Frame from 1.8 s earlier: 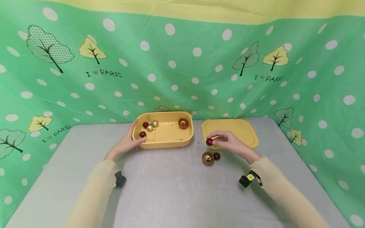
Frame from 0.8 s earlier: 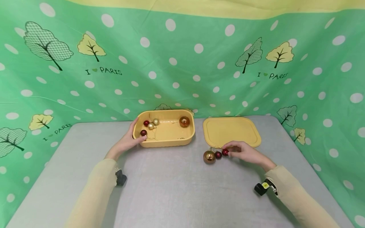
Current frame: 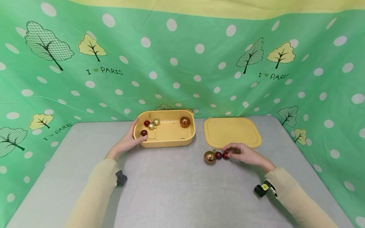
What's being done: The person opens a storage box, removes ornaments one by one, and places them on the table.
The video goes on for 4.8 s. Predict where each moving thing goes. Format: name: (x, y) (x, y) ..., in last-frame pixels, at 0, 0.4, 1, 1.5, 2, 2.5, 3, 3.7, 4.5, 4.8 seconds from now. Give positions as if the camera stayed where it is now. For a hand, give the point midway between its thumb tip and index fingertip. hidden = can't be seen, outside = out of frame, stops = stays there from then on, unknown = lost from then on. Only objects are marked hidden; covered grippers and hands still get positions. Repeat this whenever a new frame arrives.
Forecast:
right hand: (224, 154) (224, 153) (226, 150) (215, 139) (190, 139) (173, 135) (164, 137) (172, 136) (165, 137) (168, 134)

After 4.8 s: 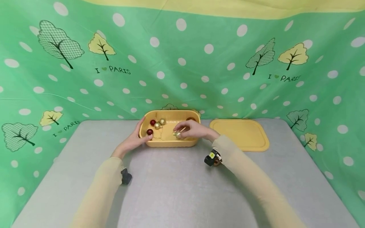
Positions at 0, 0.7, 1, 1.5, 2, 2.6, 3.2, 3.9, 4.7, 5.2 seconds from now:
small gold glitter ball ornament: (179, 135) (201, 134) (215, 137) (228, 143) (239, 152) (239, 157) stops
right hand: (174, 134) (199, 132) (211, 137) (226, 144) (238, 152) (238, 156) (236, 157) (241, 153) (212, 143) (187, 141)

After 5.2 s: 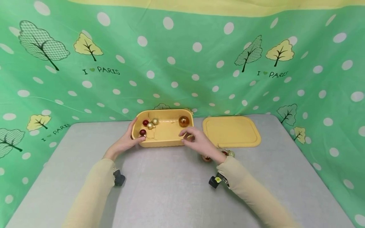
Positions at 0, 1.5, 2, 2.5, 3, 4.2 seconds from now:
small dark red ball ornament: (143, 133) (143, 133) (143, 135) (149, 134) (152, 131) (167, 134)
right hand: (179, 140) (143, 133) (138, 137) (145, 134) (148, 132) (164, 135)

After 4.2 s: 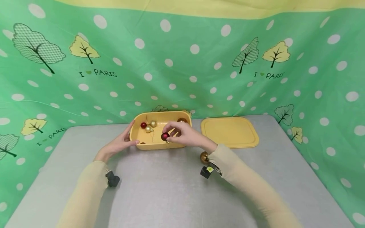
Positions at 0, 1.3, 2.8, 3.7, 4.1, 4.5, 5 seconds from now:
small dark red ball ornament: (165, 136) (213, 141) (235, 150) (235, 151) (234, 152) hidden hidden
right hand: (163, 137) (212, 142) (235, 151) (234, 152) (236, 149) (227, 145) (207, 142)

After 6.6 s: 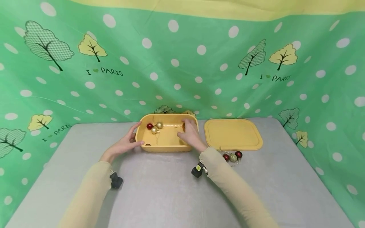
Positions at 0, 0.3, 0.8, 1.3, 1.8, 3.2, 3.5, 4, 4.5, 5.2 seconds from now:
large shiny gold ball ornament: (185, 127) (183, 128) (180, 130) (175, 132) (183, 129) (217, 154) (219, 161) (217, 169) (214, 172) (211, 171)
right hand: (178, 127) (178, 127) (176, 130) (170, 131) (179, 128) (214, 154) (216, 162) (215, 168) (213, 168) (214, 165)

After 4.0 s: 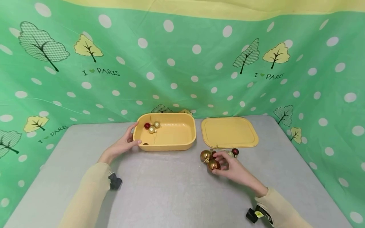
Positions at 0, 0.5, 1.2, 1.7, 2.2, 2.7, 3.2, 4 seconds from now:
right hand: (212, 165) (210, 165) (211, 162) (208, 147) (190, 139) (175, 133) (161, 133) (145, 141)

